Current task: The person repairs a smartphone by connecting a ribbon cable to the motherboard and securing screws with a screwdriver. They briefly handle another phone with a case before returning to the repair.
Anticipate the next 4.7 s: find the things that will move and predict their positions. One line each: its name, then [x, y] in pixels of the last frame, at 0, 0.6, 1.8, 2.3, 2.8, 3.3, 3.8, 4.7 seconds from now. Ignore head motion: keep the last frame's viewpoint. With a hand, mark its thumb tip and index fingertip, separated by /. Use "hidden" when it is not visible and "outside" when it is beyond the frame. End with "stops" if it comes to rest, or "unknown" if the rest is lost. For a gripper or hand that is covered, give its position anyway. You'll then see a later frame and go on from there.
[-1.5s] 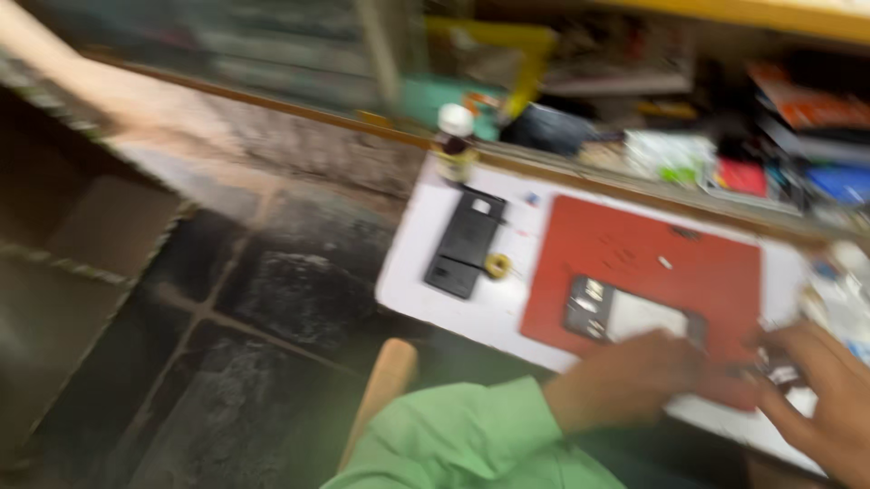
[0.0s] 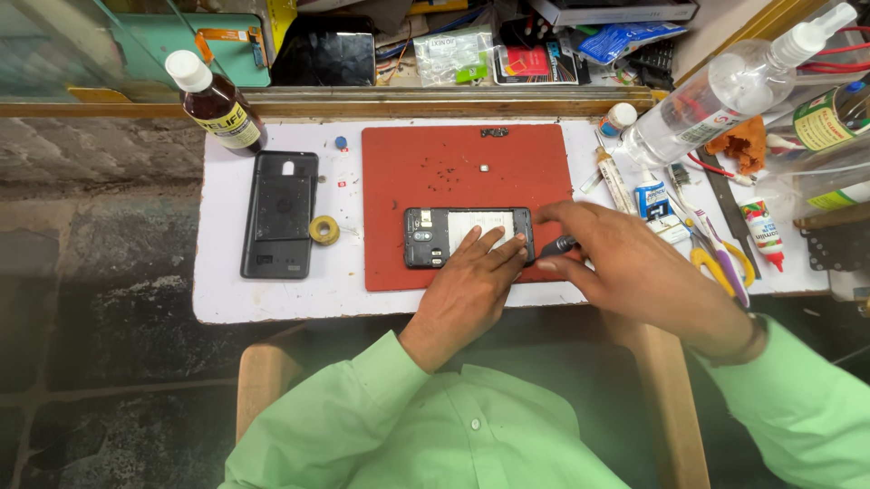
precision screwdriver: [557, 247] [557, 245] [591, 243] [631, 240] [588, 230] [547, 228] [545, 227] [581, 219]
left hand: [510, 275]/[522, 251] [525, 269]/[523, 252] [462, 212]/[459, 202] [452, 183]/[438, 185] [451, 205]/[440, 201] [463, 214]/[440, 210] [466, 209]/[444, 209] [479, 225]/[463, 212]
right hand: [544, 258]/[543, 230] [543, 256]/[542, 234] [579, 251]/[584, 225] [619, 247]/[635, 223] [586, 238]/[607, 212] [540, 240]/[561, 212] [537, 241]/[559, 217] [566, 230]/[595, 198]

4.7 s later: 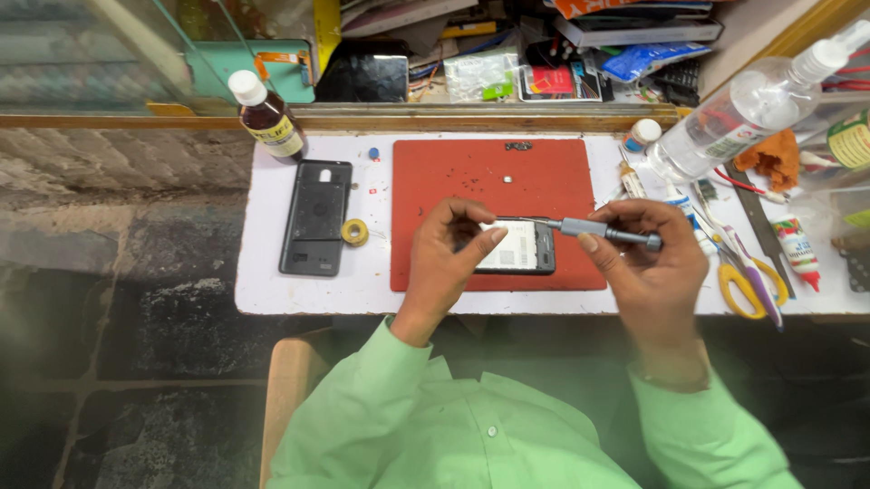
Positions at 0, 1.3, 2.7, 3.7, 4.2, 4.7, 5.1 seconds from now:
precision screwdriver: [601, 231] [595, 238] [581, 235] [568, 236] [585, 227] [648, 243] [597, 247]
left hand: [502, 236]/[487, 223] [538, 287]/[546, 259] [204, 259]/[181, 246] [452, 282]/[436, 238] [436, 199]/[430, 180] [449, 163]/[433, 171] [444, 224]/[428, 216]
right hand: [586, 242]/[614, 211] [581, 249]/[586, 219] [563, 239]/[567, 222] [558, 242]/[562, 218] [567, 237]/[569, 214] [636, 244]/[654, 222] [603, 255]/[620, 234]

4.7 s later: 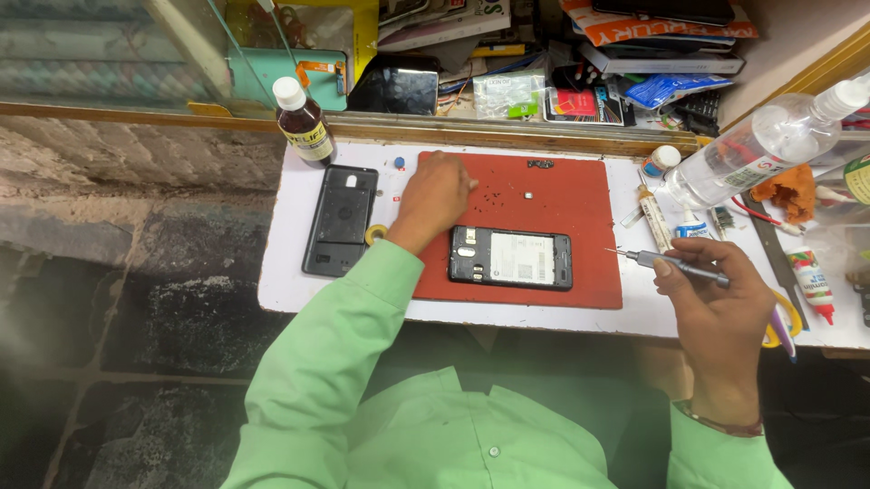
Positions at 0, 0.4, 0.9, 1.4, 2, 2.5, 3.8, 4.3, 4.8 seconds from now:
precision screwdriver: [672, 265] [623, 265] [579, 281] [603, 273] [629, 247] [627, 244] [604, 232] [608, 237] [584, 229]
left hand: [475, 176]/[460, 183] [473, 234]/[457, 225] [507, 263]/[488, 254] [527, 265]/[514, 246] [497, 291]/[489, 243] [496, 290]/[486, 237] [439, 267]/[422, 237] outside/[28, 235] outside
right hand: [660, 265]/[678, 245] [628, 273]/[646, 254] [577, 291]/[594, 268] [602, 277]/[627, 252] [615, 252]/[627, 226] [612, 252]/[621, 223] [576, 240]/[582, 210] [589, 242]/[584, 208] [577, 228]/[573, 209]

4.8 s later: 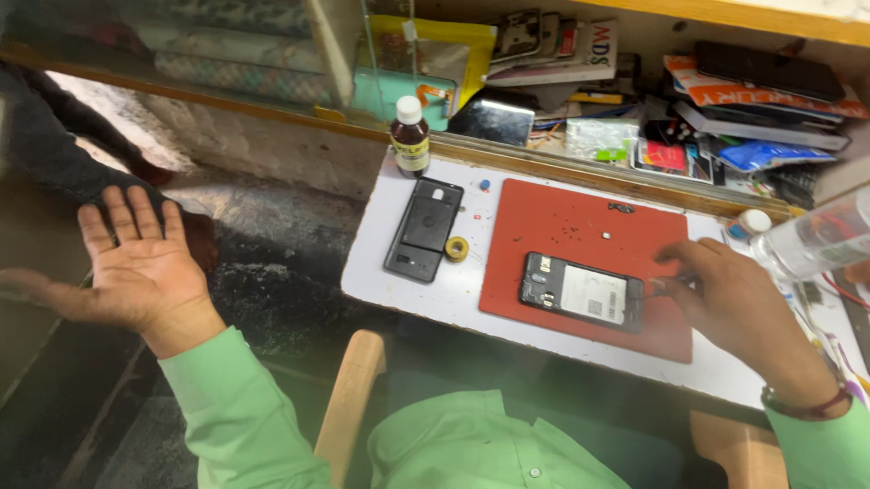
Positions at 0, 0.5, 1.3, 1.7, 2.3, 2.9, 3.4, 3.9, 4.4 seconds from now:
precision screwdriver: [673, 283] [688, 292] [748, 275] [640, 288] [395, 389] [443, 373] [435, 327] [434, 285] hidden
smartphone in iridescent patterned case: hidden [63, 215] [542, 246] [543, 278] [349, 279] [323, 265] [356, 273] [402, 294] [425, 292]
left hand: [20, 282]/[84, 203] [114, 223]/[119, 205] [499, 281]/[518, 253] [504, 214]/[517, 236] [294, 238]/[370, 202] [261, 234]/[342, 187] [318, 239]/[350, 192] [411, 258]/[371, 212] [349, 243]/[376, 220]
right hand: [666, 280]/[664, 261] [673, 298]/[676, 272] [732, 249]/[751, 208] [619, 281]/[605, 255] [389, 382]/[388, 359] [420, 366]/[420, 345] [403, 336]/[403, 303] [427, 291]/[408, 276] [465, 278]/[408, 273]

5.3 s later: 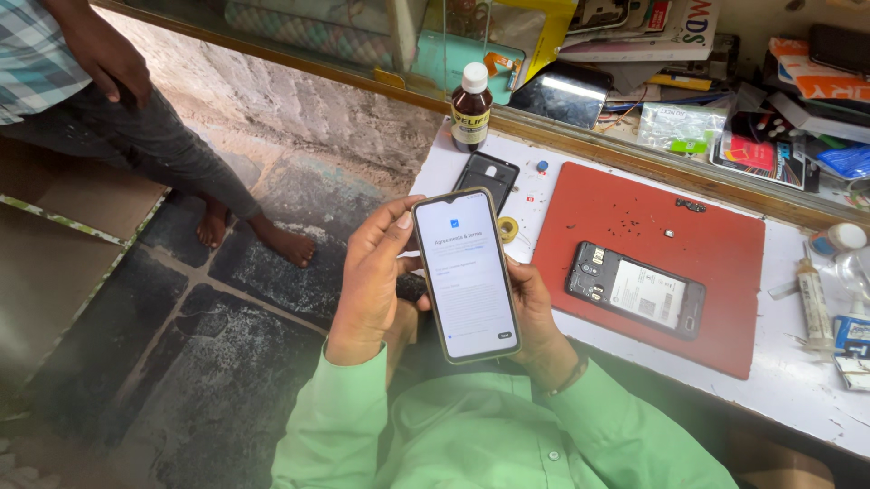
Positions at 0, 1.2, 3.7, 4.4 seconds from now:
precision screwdriver: hidden [604, 348] [762, 281] [721, 261]
smartphone in iridescent patterned case: [466, 276] [374, 217] hidden hidden
left hand: [406, 216]/[426, 203] [316, 188]/[401, 141] [172, 202]/[167, 199] [580, 261]/[578, 252]
right hand: [510, 258]/[447, 243] [611, 343]/[581, 320] [743, 282]/[790, 258] [702, 262]/[735, 236]

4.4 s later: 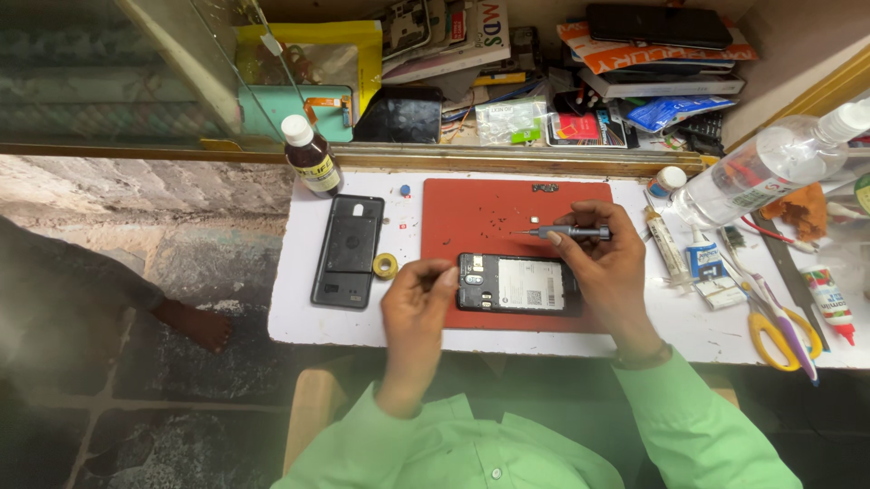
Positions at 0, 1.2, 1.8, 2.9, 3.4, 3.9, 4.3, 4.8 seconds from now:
precision screwdriver: [570, 232] [608, 260] [609, 269] [634, 260] [626, 254] [607, 239] [606, 238] [600, 238]
left hand: [450, 274]/[448, 265] [529, 262]/[531, 256] [542, 283]/[535, 261] [479, 319]/[463, 249] [479, 319]/[463, 249] [497, 324]/[484, 260] [574, 329]/[569, 256] [571, 321]/[568, 260]
right hand: [555, 237]/[573, 207] [597, 261]/[618, 229] [606, 272]/[626, 248] [623, 268]/[633, 243] [616, 265]/[622, 238] [585, 238]/[596, 222] [589, 241]/[592, 220] [583, 240]/[583, 215]

